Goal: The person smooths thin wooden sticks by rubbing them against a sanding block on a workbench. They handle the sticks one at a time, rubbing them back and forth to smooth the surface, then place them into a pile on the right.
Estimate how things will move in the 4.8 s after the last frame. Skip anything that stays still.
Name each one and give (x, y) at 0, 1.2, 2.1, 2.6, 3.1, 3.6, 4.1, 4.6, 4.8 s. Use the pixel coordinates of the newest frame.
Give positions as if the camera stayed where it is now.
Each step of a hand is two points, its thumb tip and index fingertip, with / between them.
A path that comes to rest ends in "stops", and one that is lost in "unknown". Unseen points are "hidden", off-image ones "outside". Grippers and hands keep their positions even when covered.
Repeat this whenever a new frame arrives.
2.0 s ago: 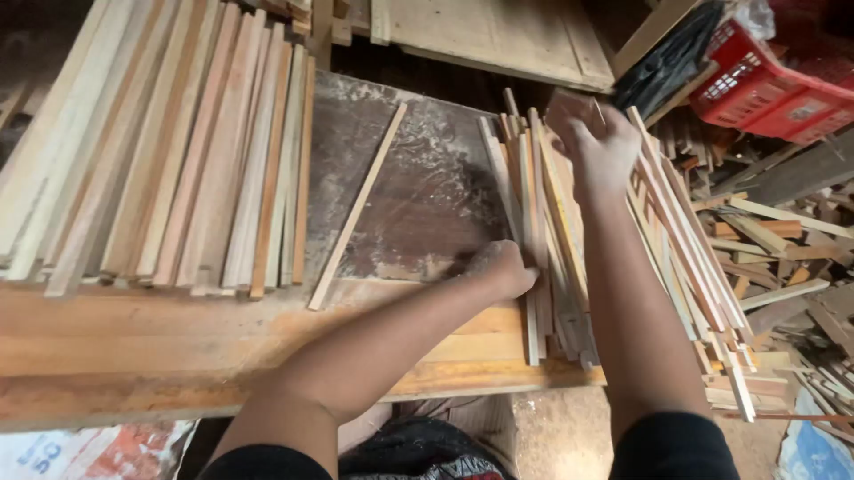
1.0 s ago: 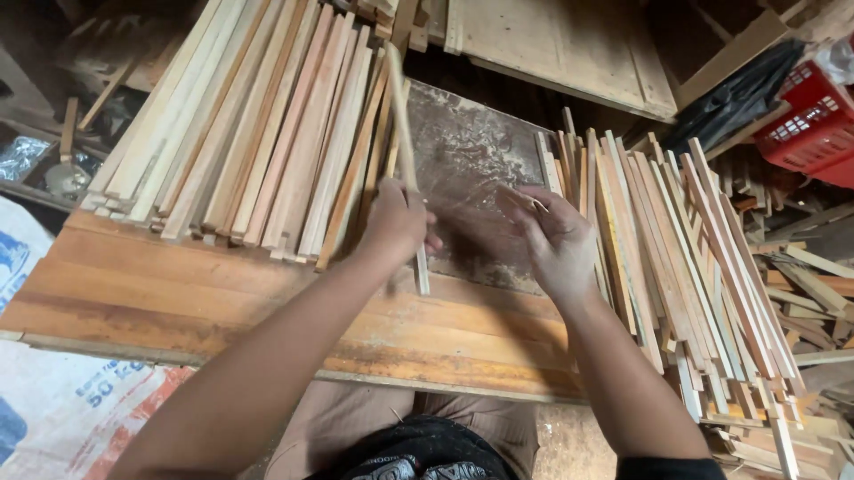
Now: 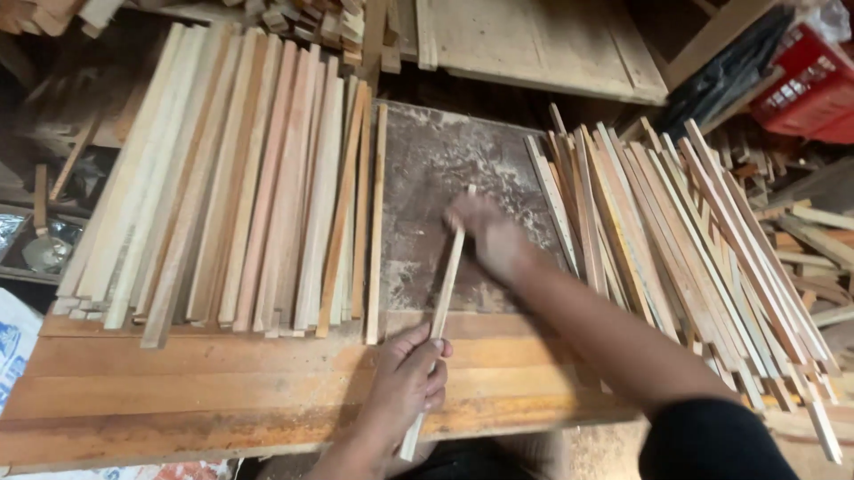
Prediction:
folded sandpaper piece: (456, 216) (461, 210) (475, 213) (479, 216) (468, 219) (471, 219) (471, 224) (459, 243) (513, 205)
pale thin wooden stick: (440, 317) (437, 314) (435, 324) (440, 337) (433, 317) (434, 319) (434, 319) (444, 318) (450, 321)
left hand: (441, 340)/(445, 348) (430, 354)/(430, 334) (422, 368)/(424, 351) (441, 372)/(440, 363) (422, 367)/(420, 348) (425, 356)/(423, 345) (425, 361)/(420, 359) (425, 370)/(420, 373) (427, 372)/(421, 383)
right hand: (470, 228)/(452, 226) (476, 224)/(461, 212) (510, 235)/(472, 218) (522, 241)/(478, 220) (493, 238)/(470, 236) (496, 222)/(460, 228) (487, 227)/(462, 236) (489, 271)/(452, 256) (538, 227)/(510, 191)

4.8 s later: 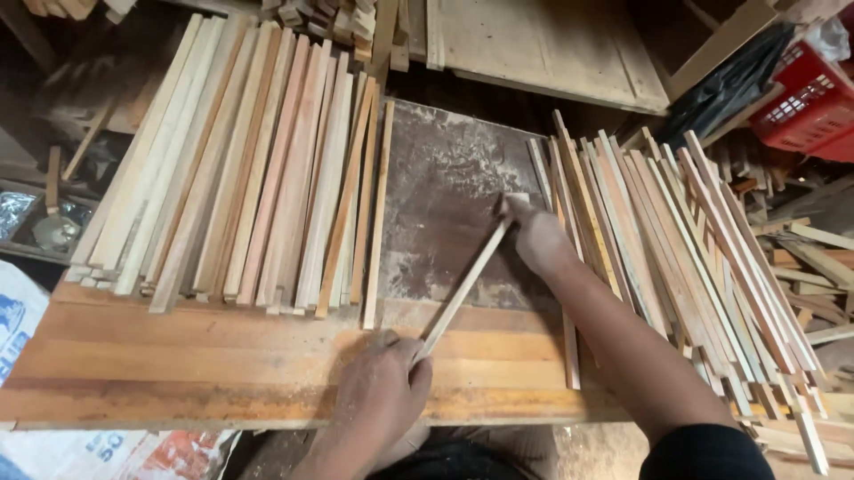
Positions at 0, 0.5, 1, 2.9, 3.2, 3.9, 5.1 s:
folded sandpaper piece: (514, 204) (467, 264) (447, 242) (425, 285) (461, 190) (414, 290) (477, 187)
pale thin wooden stick: (448, 312) (484, 277) (403, 284) (431, 288) (434, 293) (444, 291) (432, 295)
left hand: (423, 360)/(417, 371) (498, 334)/(486, 325) (348, 278)/(436, 307) (418, 339)/(424, 346) (421, 338)/(436, 330) (415, 334)/(432, 341) (411, 341)/(417, 325)
right hand: (538, 226)/(512, 190) (478, 253)/(474, 250) (462, 268)/(446, 255) (447, 277)/(445, 285) (497, 217)/(466, 192) (407, 275)/(428, 276) (483, 198)/(478, 187)

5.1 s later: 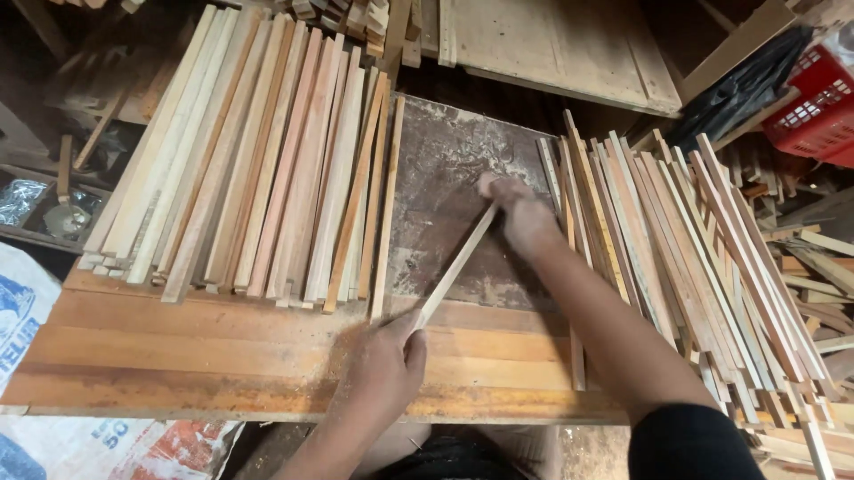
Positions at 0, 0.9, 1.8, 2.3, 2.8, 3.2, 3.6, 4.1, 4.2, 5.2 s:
folded sandpaper piece: (488, 184) (446, 260) (501, 212) (495, 214) (476, 225) (508, 79) (337, 91) (431, 89) (481, 84) (555, 205)
pale thin wooden stick: (440, 291) (444, 299) (455, 314) (442, 306) (445, 296) (388, 213) (324, 159) (327, 177) stops
orange-brown thin wooden stick: (572, 247) (572, 247) (572, 247) (572, 247) (572, 247) (572, 247) (572, 247) (572, 247) (568, 249) (506, 288)
left hand: (418, 336)/(424, 320) (413, 351)/(412, 342) (439, 352)/(452, 357) (414, 347)/(413, 325) (415, 343)/(417, 323) (356, 309)/(347, 292) (289, 232)/(300, 238) (509, 313)/(503, 309) (536, 330)/(527, 325) (493, 308)/(493, 315)
right hand: (495, 194)/(490, 184) (450, 255)/(438, 283) (542, 246)/(504, 200) (497, 224)/(483, 227) (475, 220)/(476, 220) (514, 137)/(516, 80) (361, 127)/(345, 83) (454, 120)/(454, 88) (494, 119)/(496, 88) (569, 212)/(564, 204)

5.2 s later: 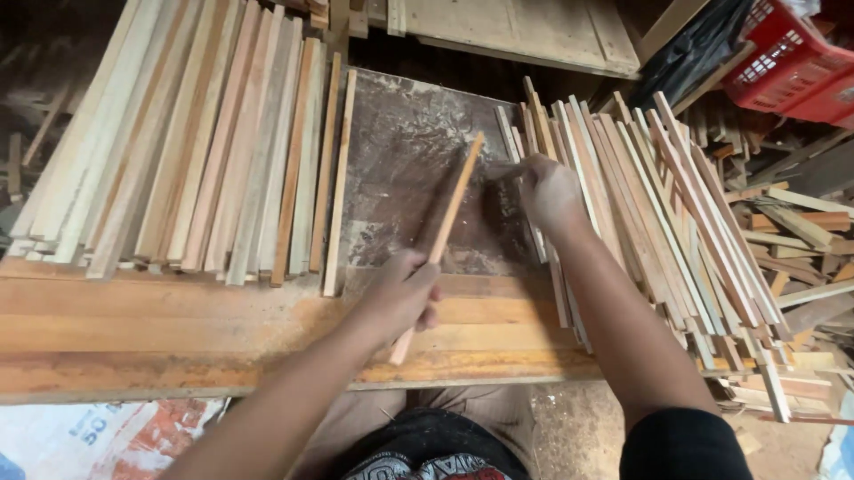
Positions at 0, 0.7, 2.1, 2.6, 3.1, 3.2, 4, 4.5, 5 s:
folded sandpaper piece: (504, 171) (388, 217) (427, 176) (440, 178) (420, 174) (370, 249) (454, 152) (385, 236) (387, 234)
orange-brown thin wooden stick: (439, 247) (397, 272) (392, 271) (398, 267) (391, 269) (392, 272) (381, 266) (378, 267) (378, 277)
left hand: (436, 271)/(440, 280) (395, 311)/(412, 299) (380, 313)/(394, 310) (376, 312)/(394, 308) (373, 332)/(373, 305) (374, 330)/(377, 303) (370, 315)/(373, 314) (373, 315)/(376, 322) (372, 325)/(367, 323)
right hand: (518, 176)/(514, 170) (397, 235)/(400, 222) (426, 186)/(441, 172) (476, 223)/(428, 193) (455, 214)/(420, 184) (394, 248)/(377, 250) (474, 163)/(455, 153) (414, 263)/(403, 238) (414, 249)/(390, 245)

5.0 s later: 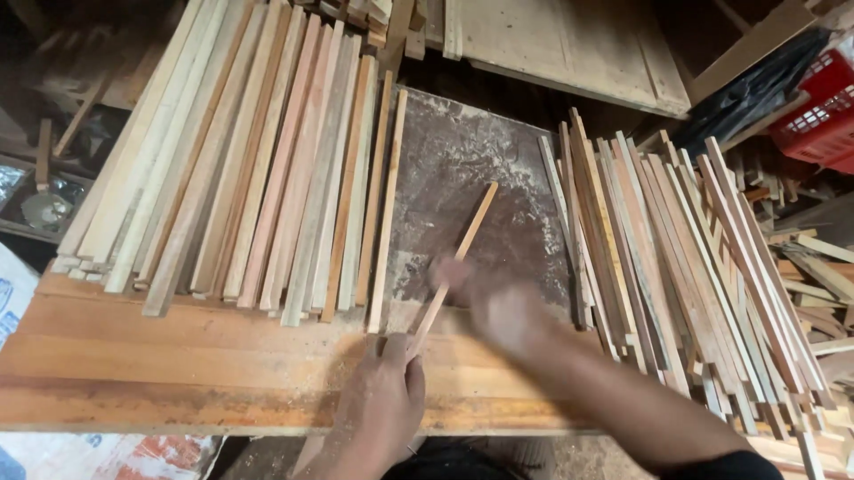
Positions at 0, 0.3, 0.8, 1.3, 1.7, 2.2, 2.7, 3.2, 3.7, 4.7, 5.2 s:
folded sandpaper piece: (443, 271) (445, 269) (495, 206) (500, 200) (494, 215) (496, 228) (518, 254) (477, 265) (466, 234) (471, 241) (483, 222)
orange-brown thin wooden stick: (430, 315) (431, 320) (449, 321) (438, 315) (443, 317) (445, 323) (487, 272) (423, 286) (429, 321) (440, 326) (439, 320)
left hand: (415, 361)/(409, 358) (415, 364)/(412, 361) (442, 361)/(449, 348) (422, 355)/(426, 343) (431, 363)/(424, 337) (433, 365)/(426, 338) (479, 342)/(477, 318) (366, 285)/(456, 313) (421, 348)/(440, 344) (428, 375)/(437, 341) (413, 360)/(430, 344)
right hand: (470, 289)/(446, 283) (482, 287)/(444, 268) (522, 233)/(486, 209) (534, 235)/(488, 200) (515, 247)/(499, 233) (511, 241)/(482, 239) (483, 268)/(487, 259) (476, 280)/(467, 261) (477, 236)/(449, 257) (479, 244)/(480, 277) (494, 233)/(464, 241)

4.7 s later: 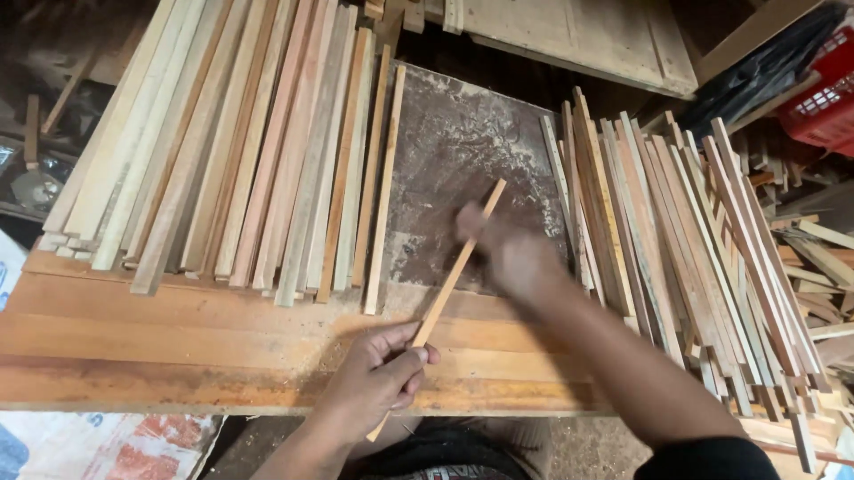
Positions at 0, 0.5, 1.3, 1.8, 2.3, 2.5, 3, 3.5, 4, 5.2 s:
folded sandpaper piece: (468, 221) (481, 203) (439, 275) (427, 287) (432, 274) (475, 221) (462, 246) (476, 244) (423, 23) (722, 334)
orange-brown thin wooden stick: (436, 308) (435, 302) (442, 299) (432, 295) (421, 300) (425, 294) (429, 298) (435, 302) (303, 172) (235, 136)
left hand: (424, 357)/(434, 324) (409, 341)/(426, 327) (419, 360)/(421, 365) (402, 357)/(402, 332) (393, 350)/(393, 329) (394, 348)/(392, 332) (394, 347)/(395, 339) (399, 351)/(398, 346) (248, 283)/(246, 290) (652, 286)/(641, 286)
right hand: (476, 225)/(476, 258) (492, 214)/(462, 223) (456, 259)/(431, 276) (460, 268)/(415, 294) (455, 267)/(428, 292) (482, 230)/(456, 241) (471, 267)/(465, 292) (472, 252)/(457, 269) (427, 64)/(427, 2) (703, 337)/(726, 322)

